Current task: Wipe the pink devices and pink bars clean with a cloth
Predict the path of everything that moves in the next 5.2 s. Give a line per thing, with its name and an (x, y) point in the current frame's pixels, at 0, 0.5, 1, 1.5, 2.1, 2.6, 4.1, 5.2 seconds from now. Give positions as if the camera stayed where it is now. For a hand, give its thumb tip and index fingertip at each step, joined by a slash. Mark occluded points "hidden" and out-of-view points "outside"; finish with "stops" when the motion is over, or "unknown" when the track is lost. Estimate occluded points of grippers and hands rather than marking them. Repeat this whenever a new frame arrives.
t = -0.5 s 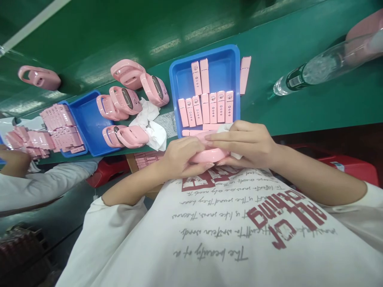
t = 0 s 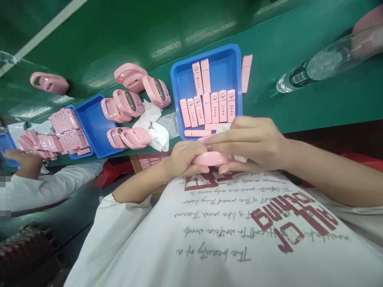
pink device with handle: (212, 155) (217, 154) (217, 161) (218, 147) (221, 149) (205, 118) (207, 110) (208, 123)
white cloth: (225, 131) (233, 135) (241, 139) (249, 144) (246, 130) (243, 119) (225, 147) (239, 126)
left hand: (211, 173)/(206, 157) (220, 178)/(204, 155) (216, 186)/(218, 143) (203, 163)/(209, 139) (186, 140)/(213, 123) (182, 127)/(204, 100) (185, 96)/(202, 98) (203, 104)/(209, 100)
right hand: (216, 170)/(207, 149) (222, 173)/(210, 138) (219, 181)/(209, 148) (225, 171)/(217, 132) (229, 171)/(231, 131) (242, 120)/(249, 83) (208, 147)/(235, 101) (212, 130)/(213, 126)

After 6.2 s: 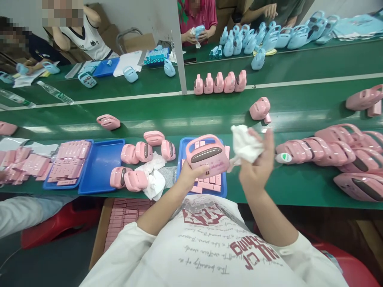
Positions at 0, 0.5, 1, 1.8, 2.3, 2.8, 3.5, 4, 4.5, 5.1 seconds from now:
pink device with handle: (208, 157) (206, 146) (203, 144) (216, 152) (214, 151) (208, 162) (193, 114) (199, 114) stops
white cloth: (245, 144) (222, 148) (228, 152) (223, 174) (228, 173) (224, 180) (233, 166) (236, 147) (214, 127) (209, 133)
pink bar: (227, 151) (227, 151) (227, 151) (227, 151) (227, 151) (227, 151) (227, 156) (229, 135) (209, 118) (209, 118)
left hand: (210, 166)/(208, 152) (214, 162)/(203, 143) (187, 142)/(205, 144) (211, 156)/(213, 147) (218, 162)/(204, 144) (202, 151)/(195, 155) (194, 116)/(193, 117) (198, 146)/(194, 140) (194, 152)/(196, 148) (197, 145)/(213, 153)
right hand: (241, 152)/(262, 130) (220, 166)/(215, 156) (238, 151)/(235, 137) (236, 140)/(215, 139) (231, 146)/(216, 143) (220, 154)/(207, 151) (226, 159)/(235, 155) (228, 136)/(233, 135) (213, 122)/(214, 120) (214, 129)/(210, 128)

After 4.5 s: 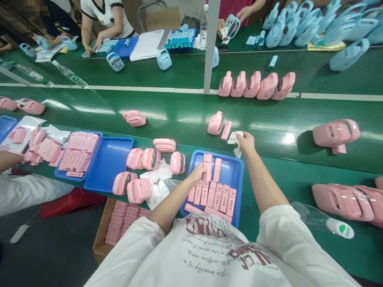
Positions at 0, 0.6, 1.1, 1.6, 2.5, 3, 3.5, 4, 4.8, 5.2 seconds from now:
white cloth: (236, 142) (240, 177) (229, 237) (275, 212) (277, 226) (274, 269) (271, 266) (269, 256) (249, 275) (252, 265)
pink bar: (207, 167) (224, 199) (228, 210) (233, 221) (243, 252) (246, 258) (239, 244) (235, 253) (232, 234) (228, 218)
left hand: (208, 172)/(211, 166) (222, 195)/(239, 201) (196, 188)/(241, 215) (232, 207)/(253, 218) (219, 209)/(267, 230) (227, 244)/(244, 221) (231, 237)/(227, 202) (215, 221)/(235, 206) (205, 186)/(237, 204) (217, 189)/(231, 196)
right hand: (236, 136)/(237, 133) (251, 178)/(241, 167) (237, 268)/(218, 246) (309, 221)/(288, 207) (306, 234)/(285, 220) (260, 267)/(265, 233) (258, 251)/(248, 246) (269, 236)/(256, 233) (286, 272)/(253, 264) (231, 233)/(228, 222)

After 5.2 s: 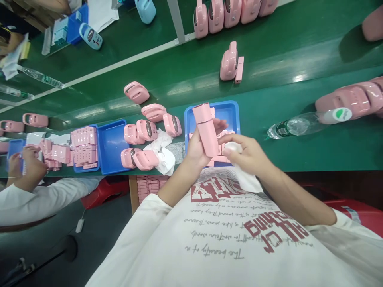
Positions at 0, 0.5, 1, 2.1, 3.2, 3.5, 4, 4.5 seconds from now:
white cloth: (242, 168) (255, 140) (251, 118) (249, 103) (247, 144) (265, 111) (235, 152) (219, 147)
pink bar: (206, 130) (253, 109) (249, 108) stops
pink bar: hidden (212, 117) (204, 119) (219, 136) (206, 130) (210, 129) (205, 130) (215, 127)
left hand: (202, 123)/(216, 123) (217, 124)/(206, 116) (206, 117)/(208, 117) (178, 124)/(225, 132) (195, 117)/(214, 140) (198, 118)/(222, 121) (194, 116)/(215, 125) (212, 121)/(220, 123)
right hand: (219, 150)/(218, 147) (245, 120)/(250, 122) (255, 110)/(260, 108) (297, 87)/(259, 95) (254, 140)/(239, 141) (278, 109)/(266, 99) (237, 164)/(231, 168) (212, 145)/(214, 140)

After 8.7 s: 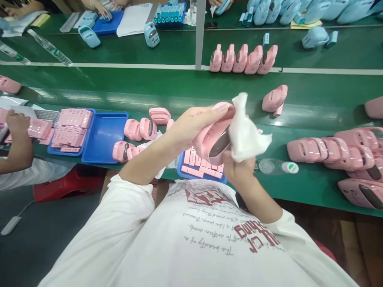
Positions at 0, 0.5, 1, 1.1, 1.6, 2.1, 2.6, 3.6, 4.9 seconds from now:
white cloth: (272, 148) (230, 144) (235, 142) (236, 141) (241, 140) (232, 132) (232, 143) hidden (290, 166)
pink device with handle: (214, 136) (213, 140) (213, 148) (213, 147) (207, 144) (213, 165) (213, 165) (216, 145) (225, 148)
left hand: (231, 107)/(236, 118) (234, 116)/(235, 125) (240, 129)/(245, 134) (232, 117)/(240, 131) (221, 165)/(203, 132) (214, 176)/(215, 148) (218, 185)/(214, 149) (224, 175)/(211, 141) (256, 157)/(253, 151)

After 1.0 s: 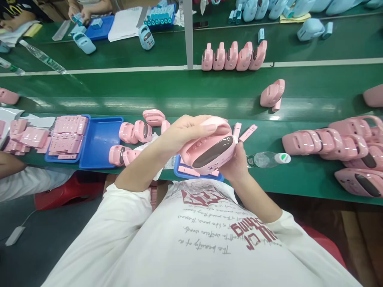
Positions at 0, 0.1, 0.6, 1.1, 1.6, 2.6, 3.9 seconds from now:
white cloth: (224, 139) (225, 139) (230, 137) (220, 130) (221, 141) hidden (278, 159)
pink device with handle: (208, 147) (208, 146) (202, 143) (209, 163) (209, 163) (211, 143) (220, 145)
left hand: (222, 126)/(229, 131) (215, 115)/(226, 128) (212, 163)/(194, 132) (204, 174)/(206, 146) (209, 183)/(205, 147) (212, 172)/(199, 140) (245, 152)/(245, 147)
right hand: (239, 136)/(209, 129) (237, 137)/(211, 130) (230, 136)/(216, 129) (219, 145)/(220, 152) (223, 150)/(227, 156) unknown

